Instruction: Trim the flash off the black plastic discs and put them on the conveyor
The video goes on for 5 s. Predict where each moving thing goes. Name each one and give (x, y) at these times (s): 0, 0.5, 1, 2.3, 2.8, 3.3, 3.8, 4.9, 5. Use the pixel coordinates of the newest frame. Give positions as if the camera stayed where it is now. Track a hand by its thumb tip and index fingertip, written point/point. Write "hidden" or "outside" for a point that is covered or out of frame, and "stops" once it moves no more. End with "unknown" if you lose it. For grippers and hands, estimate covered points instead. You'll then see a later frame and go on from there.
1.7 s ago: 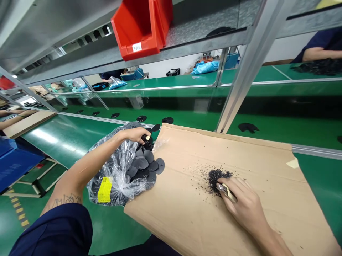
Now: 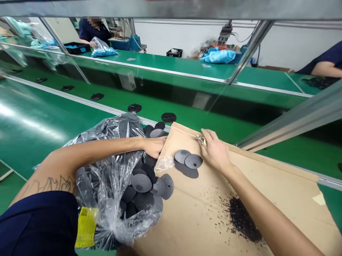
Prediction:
yellow-handled flush cutters: (202, 141) (200, 139) (195, 143) (202, 152) (201, 150) (202, 148) (206, 158) (242, 175) (242, 175)
clear plastic bag of black discs: (110, 178) (111, 171) (105, 170) (98, 186) stops
brown cardboard sheet: (230, 199) (213, 186) (216, 190) outside (261, 255) outside outside stops
left hand: (165, 160)/(175, 156) (152, 165)/(159, 161) (145, 158)/(148, 157) (169, 136)/(168, 130) (170, 137)/(169, 132) (169, 147)/(173, 147) (171, 147)/(173, 147) (180, 144)/(182, 145) (194, 147)/(196, 147)
right hand: (200, 140)/(200, 131) (197, 140)/(199, 134) (194, 144)/(196, 135) (196, 150)/(198, 142) (196, 149)/(198, 142) (200, 149)/(197, 142) (201, 157)/(202, 150) unknown

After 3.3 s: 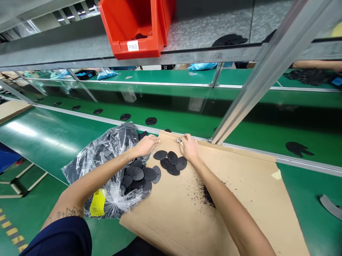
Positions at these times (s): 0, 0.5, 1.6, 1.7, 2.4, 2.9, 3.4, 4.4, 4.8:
yellow-handled flush cutters: (180, 143) (183, 149) (198, 155) stops
roll of masking tape: (338, 30) (338, 30) hidden hidden (210, 145) (205, 159) (206, 164) (201, 157) (208, 151)
brown cardboard sheet: (206, 196) (204, 206) stops
left hand: (155, 145)/(159, 145) (157, 145)/(160, 145) (162, 141)/(164, 142) (169, 141)/(172, 141) (198, 148)/(199, 145) (202, 169)/(204, 156) (204, 175)/(209, 161) (187, 147)/(186, 150) (177, 143)/(176, 146)
right hand: (181, 144)/(178, 139) (180, 150)/(182, 145) unknown

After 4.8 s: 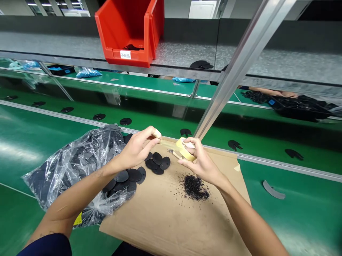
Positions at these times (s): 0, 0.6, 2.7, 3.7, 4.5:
roll of masking tape: (184, 146) (192, 139) (269, 67) hidden hidden
strip of masking tape: (167, 139) (135, 114) (137, 124) (145, 129) (140, 136)
left hand: (159, 139)/(159, 142) (165, 142)/(152, 111) (141, 137)/(143, 121) (149, 133)/(148, 128) (142, 135)/(140, 132)

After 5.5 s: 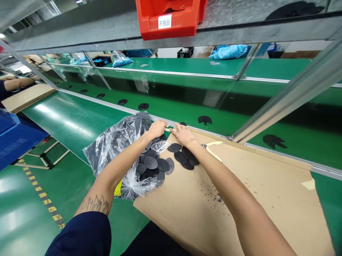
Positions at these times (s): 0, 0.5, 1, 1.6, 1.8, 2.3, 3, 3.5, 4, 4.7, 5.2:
strip of masking tape: (168, 129) (175, 130) (170, 129) stops
black plastic disc: (183, 124) (183, 124) (181, 120) (178, 115) (180, 128) hidden hidden hidden hidden hidden hidden
left hand: (167, 129)/(167, 127) (170, 134)/(172, 134) (166, 123)/(166, 120) (161, 123)/(160, 120) (160, 124)/(159, 122) (171, 134)/(171, 134) (156, 132)/(151, 137) (145, 122)/(143, 136) (159, 162)/(152, 169) (146, 155)/(147, 152) (138, 149)/(134, 156)
right hand: (176, 132)/(170, 128) (180, 132)/(178, 130) unknown

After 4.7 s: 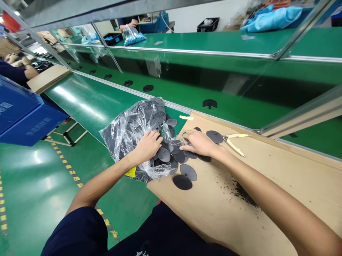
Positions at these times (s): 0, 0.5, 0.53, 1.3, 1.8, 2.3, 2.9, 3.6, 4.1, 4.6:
handful of black plastic discs: (184, 151) (179, 150) (178, 149) (183, 143) (185, 143) (185, 142) (187, 145) (186, 142) (199, 144) (199, 144)
left hand: (161, 144)/(162, 141) (154, 137)/(149, 143) (152, 137)/(147, 144) (151, 136)/(150, 145) (150, 136)/(149, 145) (150, 137)/(149, 146) (150, 137)/(150, 146) (146, 133)/(148, 141) (140, 130)/(144, 138) (140, 131)/(143, 138)
right hand: (181, 147)/(183, 143) (172, 146)/(171, 140) (173, 148)/(172, 141) (167, 134)/(165, 129) (180, 136)/(179, 133) (178, 130)/(178, 129) (165, 128)/(167, 120) (182, 129)/(187, 128) (163, 118)/(166, 113) (160, 118)/(163, 113)

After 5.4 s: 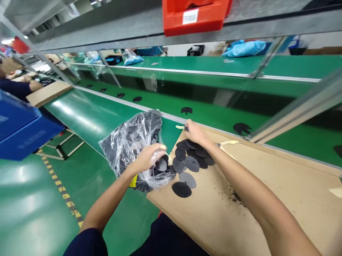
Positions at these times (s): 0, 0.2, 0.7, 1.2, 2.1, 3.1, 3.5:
clear plastic bag of black discs: (135, 147) (135, 148) (136, 147) (141, 151) (148, 152) (141, 151) (141, 154)
left hand: (163, 152)/(164, 150) (165, 148)/(165, 135) (153, 128)/(153, 134) (150, 121)/(149, 127) (136, 97)/(136, 109) (130, 99)/(132, 108) (138, 110)/(137, 111)
right hand: (182, 130)/(183, 126) (198, 136)/(196, 131) (156, 149)/(154, 148) (147, 133)/(157, 122) (148, 126)/(154, 117) (181, 155)/(174, 150) (168, 168)/(165, 157)

